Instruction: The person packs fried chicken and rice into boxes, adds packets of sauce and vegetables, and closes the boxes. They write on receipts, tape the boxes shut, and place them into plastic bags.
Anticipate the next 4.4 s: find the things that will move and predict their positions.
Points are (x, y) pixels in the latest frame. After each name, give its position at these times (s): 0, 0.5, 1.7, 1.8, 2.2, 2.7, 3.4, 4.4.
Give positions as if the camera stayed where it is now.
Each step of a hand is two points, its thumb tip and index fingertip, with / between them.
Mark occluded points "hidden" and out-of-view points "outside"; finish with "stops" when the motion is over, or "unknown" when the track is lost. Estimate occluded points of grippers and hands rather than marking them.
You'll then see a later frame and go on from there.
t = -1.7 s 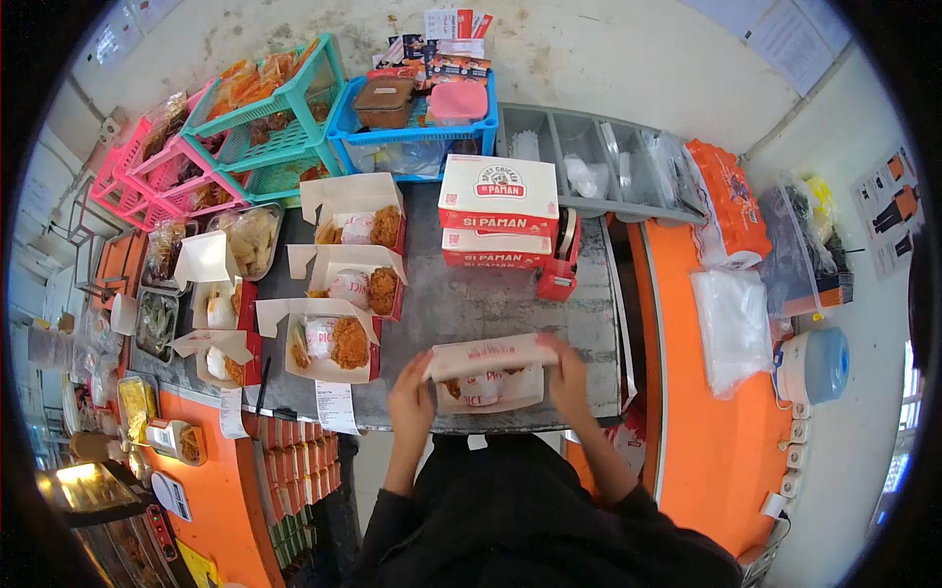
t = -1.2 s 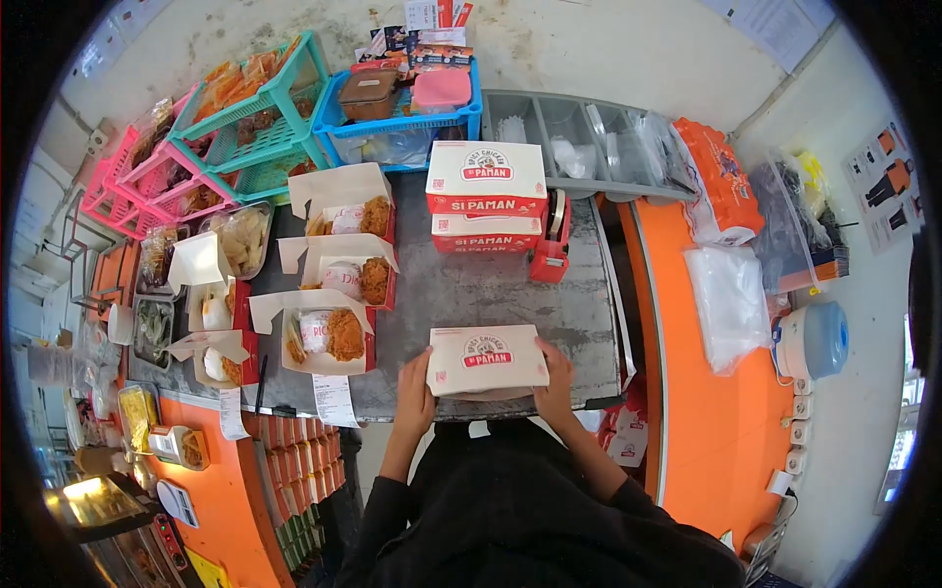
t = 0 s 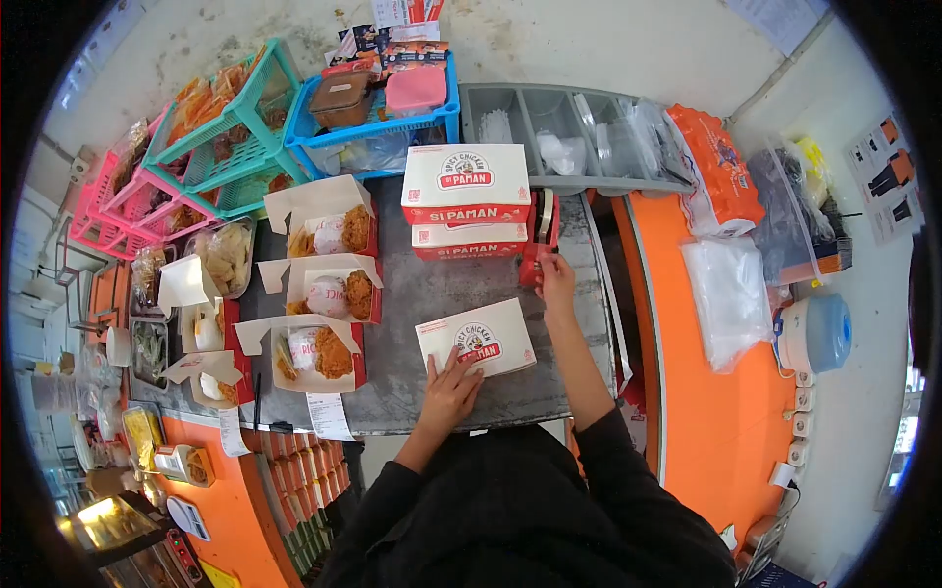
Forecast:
red and white chicken box: (475, 343) (475, 318) (492, 311) stops
red and white chicken box: (313, 353) (313, 353) (325, 365) (327, 366) (333, 362) (340, 356) (338, 356) (354, 352)
left hand: (478, 383)/(479, 375) (484, 354)/(479, 348) (271, 381)/(262, 356) (271, 382)/(263, 356) (292, 401)/(283, 371) (320, 399)/(320, 389) (327, 396)/(320, 385) (326, 399)/(333, 383)
right hand: (545, 258)/(543, 259) (536, 327)/(544, 312) (348, 356)/(346, 340) (350, 356)/(350, 338) (348, 398)/(336, 363) (377, 376)/(366, 360) (545, 284)/(546, 283) (344, 387)/(349, 393)

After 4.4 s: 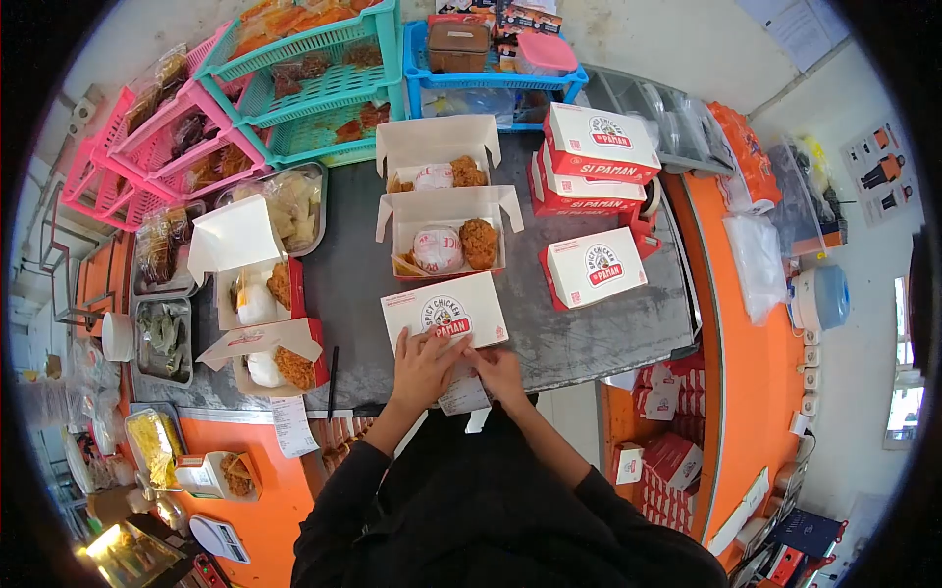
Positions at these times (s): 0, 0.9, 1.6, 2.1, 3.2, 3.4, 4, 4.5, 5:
red and white chicken box: (447, 238) (553, 246) (637, 262) (634, 264) (615, 265) (615, 265) (615, 262) (605, 265) (614, 263)
red tape dispenser: (645, 225) (645, 225) (645, 225) (645, 225) (645, 225) (647, 208) (656, 205) stops
left hand: (450, 362)/(468, 340) (497, 263)/(482, 281) (595, 271)/(594, 240) (586, 275)/(590, 239) (622, 307)/(624, 298) (624, 304)/(624, 299) (628, 299)/(627, 294) (626, 304)/(647, 280) (385, 204)/(378, 200)
right hand: (468, 347)/(466, 355) (613, 268)/(609, 271) (679, 265)/(671, 248) (676, 256)/(670, 239) (650, 252)/(661, 232) (660, 241)/(666, 225) (664, 264)/(663, 264) (632, 302)/(657, 280) (487, 188)/(491, 188)

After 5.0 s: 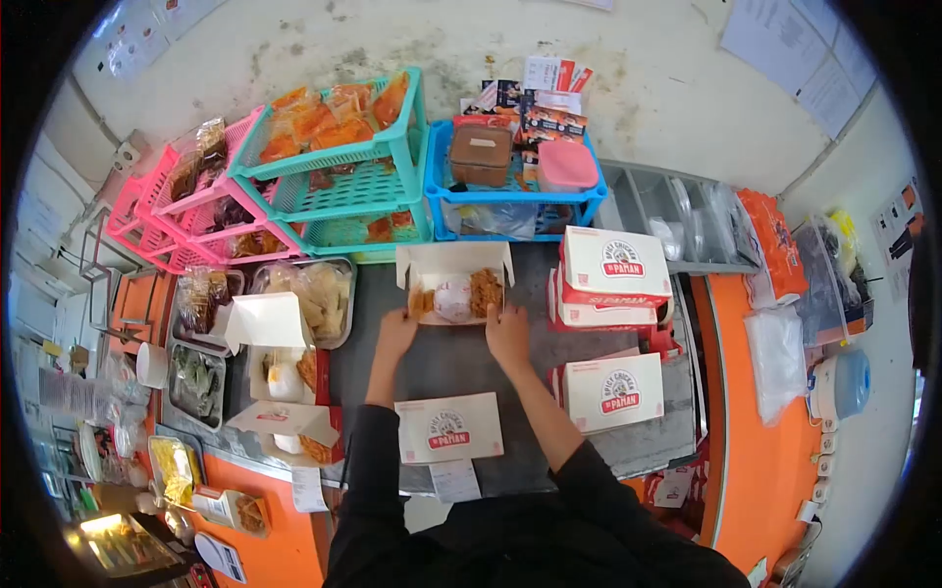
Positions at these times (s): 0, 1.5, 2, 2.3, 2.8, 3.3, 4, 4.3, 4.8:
red and white chicken box: (449, 428) (449, 428) (449, 428) (449, 428) (449, 428) (449, 428) (444, 425) (557, 444) (660, 390)
red and white chicken box: (455, 290) (651, 401) (642, 399) (645, 395) (648, 391) (635, 392) (591, 396) stops
long paper receipt: (455, 481) (455, 481) (455, 481) (455, 481) (455, 481) (455, 481) (465, 481) (531, 482) (539, 443)
left hand: (405, 314)/(400, 307) (590, 416)/(585, 380) (598, 437)/(605, 405) (631, 440)/(634, 433) (639, 433)/(639, 420) (631, 437)/(655, 416) (456, 480)/(448, 464) (518, 458)/(511, 441) (553, 457)/(558, 434)
right hand: (498, 312)/(504, 310) (689, 399)/(696, 369) (665, 434)/(661, 412) (686, 358)/(679, 351) (665, 363)/(663, 365) (652, 424)/(681, 404) (455, 460)/(416, 411) (593, 487)/(548, 429) (677, 433)/(658, 374)

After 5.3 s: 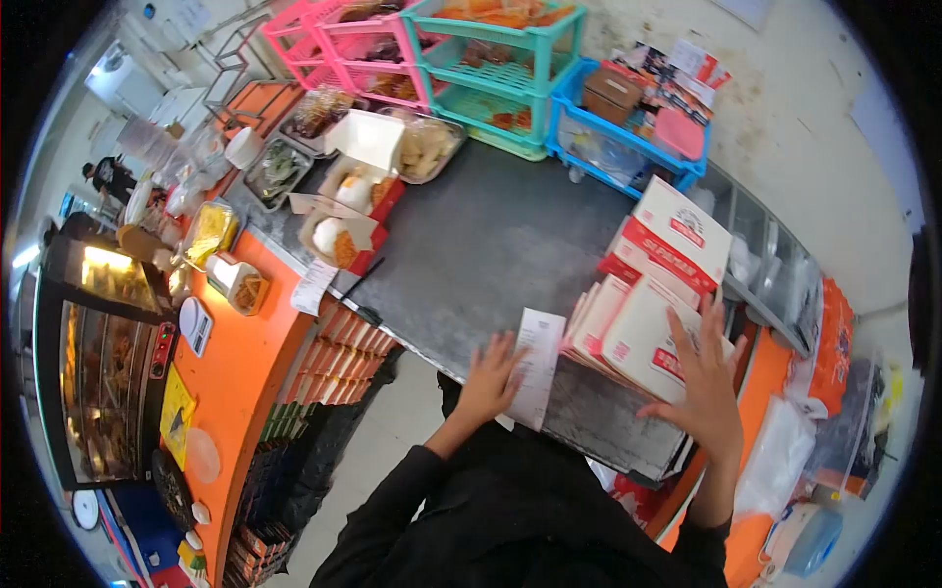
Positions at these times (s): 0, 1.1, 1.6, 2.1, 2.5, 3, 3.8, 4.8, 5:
red and white chicken box: (340, 235) (340, 238) (442, 247) (437, 238) (432, 237) (431, 236) (448, 237) (453, 248) (454, 246)
left hand: (512, 374)/(518, 344) (329, 269)/(324, 229) (408, 269)/(404, 227) (400, 223)/(408, 202) (399, 222)/(411, 199) (390, 246)/(405, 218) (409, 263)/(424, 250) (424, 269)/(426, 261) (424, 270)/(428, 262)
right hand: (639, 408)/(667, 320) (369, 259)/(385, 236) (469, 275)/(502, 266) (472, 275)/(486, 262) (480, 263)/(486, 242) (449, 280)/(478, 251) (458, 290)/(454, 261) (692, 349)/(695, 346) (684, 354)/(690, 348)

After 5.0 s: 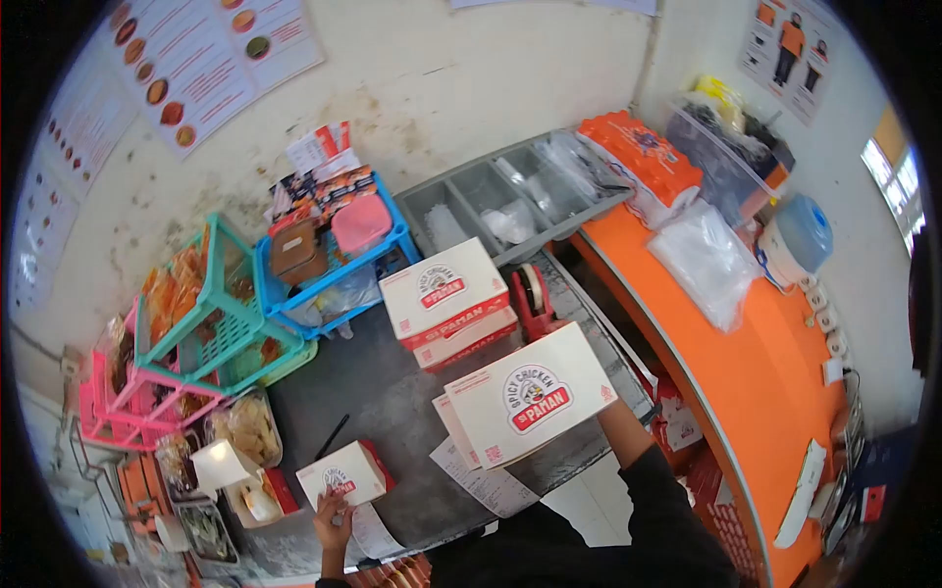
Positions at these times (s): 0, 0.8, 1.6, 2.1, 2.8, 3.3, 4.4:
red and white chicken box: (344, 476) (336, 482) (303, 503) stops
red and white chicken box: (253, 492) (253, 492) (255, 492) (316, 479) (323, 489) (325, 489) (337, 482)
left hand: (352, 509)/(346, 503) (354, 508)/(343, 501) (239, 514)/(239, 512) (293, 517)/(298, 518) (293, 507)/(272, 488) (313, 524)/(293, 499) (344, 516)/(333, 509)
right hand: (551, 341)/(551, 329) (410, 536)/(411, 528) (281, 509)/(292, 504) (354, 495)/(374, 498) (353, 478)/(339, 461) (366, 509)/(339, 479) (546, 333)/(543, 332)

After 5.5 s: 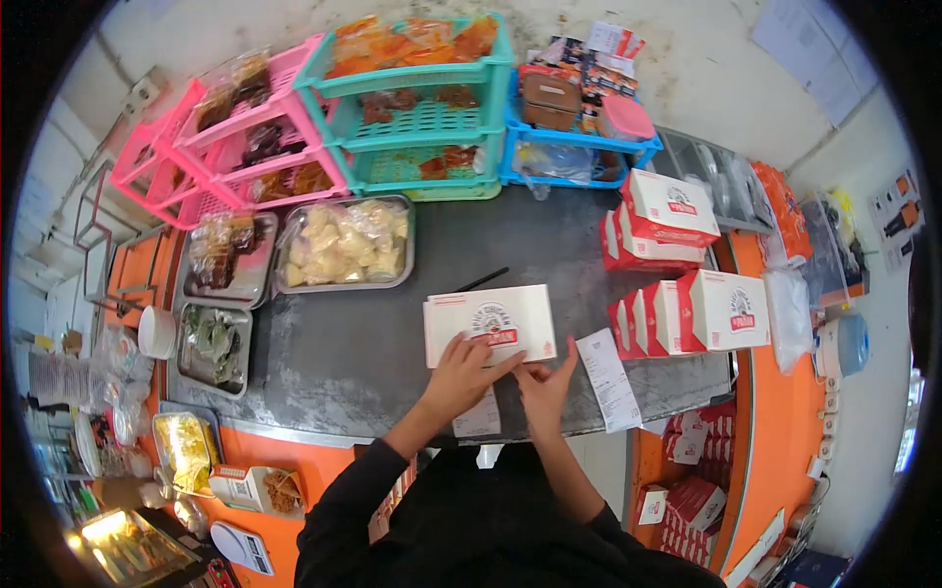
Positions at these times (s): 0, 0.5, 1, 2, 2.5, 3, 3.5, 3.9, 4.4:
small snack box with yellow lettering: (259, 490) (259, 490) (295, 454) (374, 415) (386, 413) (391, 422) (426, 437) (610, 418) (622, 440)
left hand: (488, 370)/(507, 355) (317, 491)/(294, 490) (273, 490)/(278, 472) (356, 427)/(347, 412) (356, 390)/(345, 369) (373, 393)/(362, 377) (400, 425)/(394, 406) (586, 397)/(568, 381) (610, 444)/(590, 433)
right hand: (515, 366)/(564, 344) (355, 456)/(354, 448) (323, 409)/(325, 408) (403, 425)/(409, 407) (401, 412)/(419, 394) (410, 413)/(423, 395) (446, 449)/(457, 403) (766, 361)/(759, 362) (705, 279)/(698, 280)

